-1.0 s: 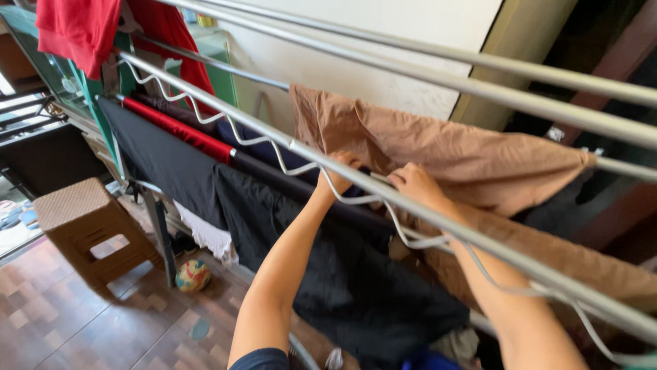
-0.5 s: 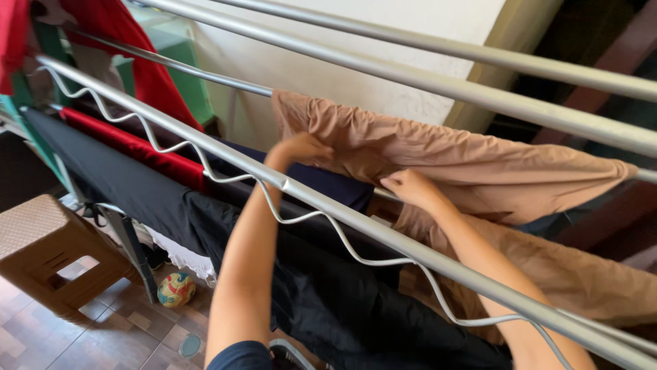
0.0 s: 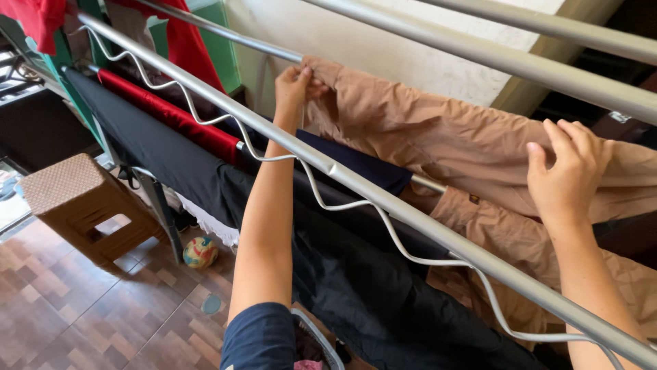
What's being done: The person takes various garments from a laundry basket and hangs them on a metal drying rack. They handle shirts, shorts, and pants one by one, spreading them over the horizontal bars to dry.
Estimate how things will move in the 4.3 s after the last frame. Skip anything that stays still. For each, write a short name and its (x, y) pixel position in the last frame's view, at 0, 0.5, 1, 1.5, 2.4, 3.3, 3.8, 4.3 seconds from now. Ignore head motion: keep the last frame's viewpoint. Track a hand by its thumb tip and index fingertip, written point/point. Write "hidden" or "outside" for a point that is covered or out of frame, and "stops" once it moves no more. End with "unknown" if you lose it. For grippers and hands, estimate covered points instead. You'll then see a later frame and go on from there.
tan pants: (462, 149) (403, 125) (417, 116) (398, 117) (396, 107) (382, 103) (384, 111) (512, 152)
left hand: (306, 69)/(310, 72) (239, 58)/(229, 55) (387, 123)/(385, 90) (524, 148)/(521, 118) (523, 143)/(518, 111) (572, 148)/(577, 146) (581, 160)/(602, 140) (518, 213)/(513, 197)
right hand: (540, 153)/(548, 136) (542, 153)/(555, 132) (608, 142)/(613, 142) (573, 153)/(596, 136) outside/(641, 147) (587, 154)/(599, 152) (600, 157)/(603, 158) (559, 216)/(576, 187)

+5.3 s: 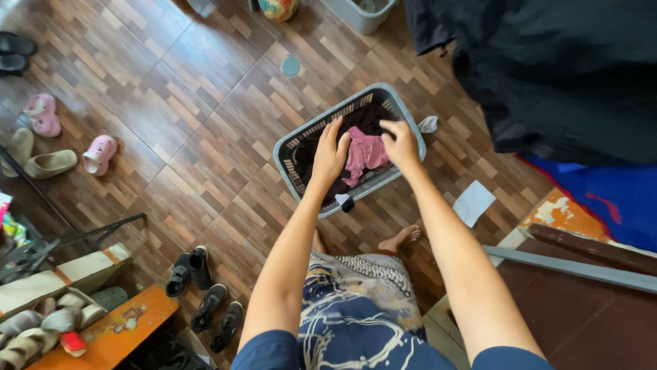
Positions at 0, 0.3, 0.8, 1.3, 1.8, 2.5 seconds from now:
small pink garment: (364, 155) (364, 155) (371, 151) (340, 183) (393, 156) (523, 263)
left hand: (347, 135)/(339, 118) (334, 157)/(328, 150) (335, 170)/(333, 167) (330, 160)/(337, 157) (374, 182)/(378, 171) (543, 275)/(586, 277)
right hand: (384, 136)/(383, 123) (365, 173)/(366, 164) (351, 167)/(356, 158) (360, 174)/(357, 184) (412, 163)/(409, 148) (569, 272)/(595, 259)

